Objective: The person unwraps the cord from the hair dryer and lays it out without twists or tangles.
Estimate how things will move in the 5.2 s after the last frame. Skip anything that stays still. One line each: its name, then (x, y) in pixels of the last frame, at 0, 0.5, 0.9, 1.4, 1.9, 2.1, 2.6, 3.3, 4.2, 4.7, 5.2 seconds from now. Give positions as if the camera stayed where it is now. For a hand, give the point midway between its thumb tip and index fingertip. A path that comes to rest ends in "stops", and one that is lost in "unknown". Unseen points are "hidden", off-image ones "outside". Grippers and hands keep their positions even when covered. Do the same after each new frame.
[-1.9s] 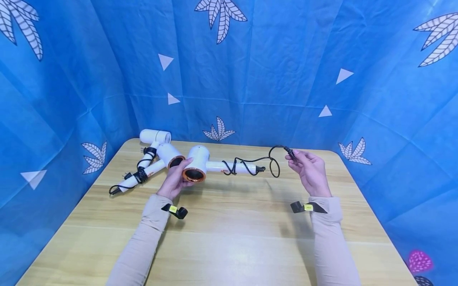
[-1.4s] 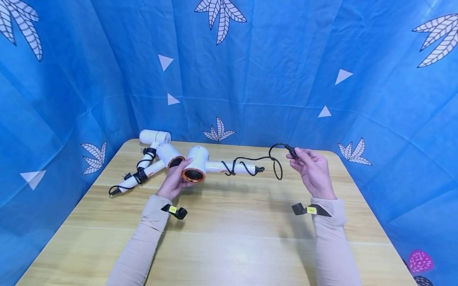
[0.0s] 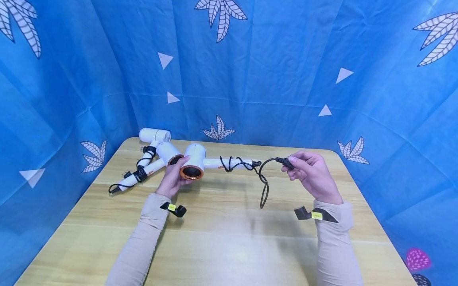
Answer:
right hand: (287, 159) (285, 168) (285, 170) (287, 165) (288, 160) (288, 158) (292, 154) (300, 148) (313, 147) (313, 152) (309, 159)

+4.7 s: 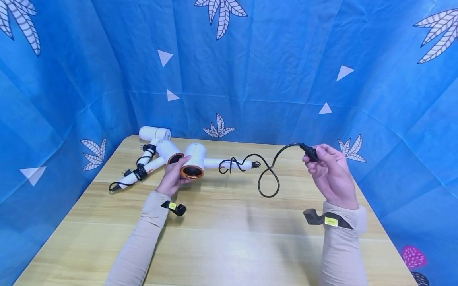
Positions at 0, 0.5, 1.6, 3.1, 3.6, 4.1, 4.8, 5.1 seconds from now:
white hair dryer with orange ring and black cord: (205, 163) (203, 161) (204, 159) (211, 163) (214, 166) (212, 166) (209, 164) (207, 163)
right hand: (313, 149) (310, 156) (301, 160) (292, 138) (291, 125) (301, 120) (325, 133) (339, 143)

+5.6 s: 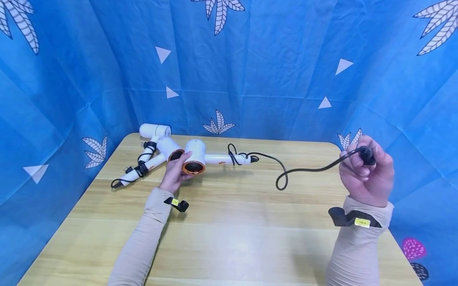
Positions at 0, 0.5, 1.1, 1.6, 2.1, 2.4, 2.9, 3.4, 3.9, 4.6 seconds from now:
white hair dryer with orange ring and black cord: (206, 158) (204, 154) (203, 151) (202, 147) (203, 146) (204, 148) (206, 151) (209, 156) (213, 163) (214, 165)
left hand: (187, 156) (185, 153) (184, 150) (182, 146) (181, 145) (183, 145) (184, 148) (187, 152) (194, 157) (195, 157)
right hand: (366, 149) (332, 158) (286, 154) (258, 174) (257, 180) (266, 170) (285, 146) (296, 139) (306, 132) (370, 132)

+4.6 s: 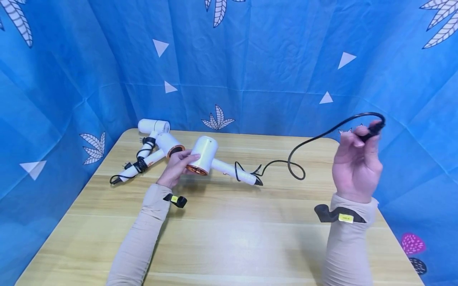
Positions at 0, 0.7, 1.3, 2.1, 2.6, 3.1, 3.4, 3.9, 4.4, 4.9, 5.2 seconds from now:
white hair dryer with orange ring and black cord: (213, 162) (210, 159) (204, 151) (212, 150) (214, 155) (209, 154) (204, 150) (197, 145) (195, 144) (200, 150) (202, 154)
left hand: (195, 154) (191, 151) (183, 147) (189, 145) (193, 148) (188, 148) (183, 146) (175, 140) (173, 140) (180, 149) (183, 150)
right hand: (373, 129) (336, 129) (276, 154) (240, 169) (257, 157) (273, 143) (273, 149) (271, 156) (280, 154) (311, 152) (318, 151)

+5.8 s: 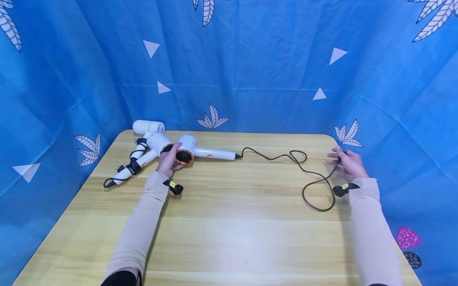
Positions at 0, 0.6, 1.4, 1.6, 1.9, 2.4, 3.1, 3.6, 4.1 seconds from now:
white hair dryer with orange ring and black cord: (195, 151) (197, 149) (201, 146) (202, 143) stops
left hand: (178, 146) (177, 144) (188, 149) (188, 147) (189, 145) (187, 143) (147, 146) (108, 161) (119, 168)
right hand: (333, 148) (394, 144) (310, 187) (303, 190) (305, 194) (304, 201) (259, 186) (204, 176) (171, 176)

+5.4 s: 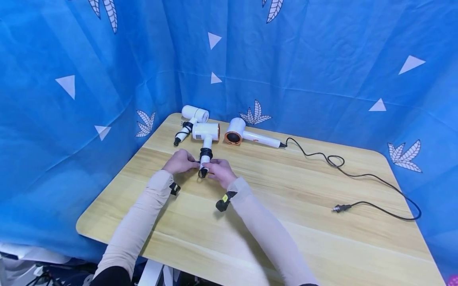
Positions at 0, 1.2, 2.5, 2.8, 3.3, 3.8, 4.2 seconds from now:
white hair dryer with orange ring and coiled black cord: (208, 141) (212, 141) (232, 147) (241, 149) (254, 150) (253, 145) (253, 144)
left hand: (194, 166) (184, 136) (209, 139) (220, 141) (236, 145) (237, 143) (235, 140)
right hand: (201, 163) (221, 161) (258, 161) (272, 163) (288, 161) (293, 161) (292, 160)

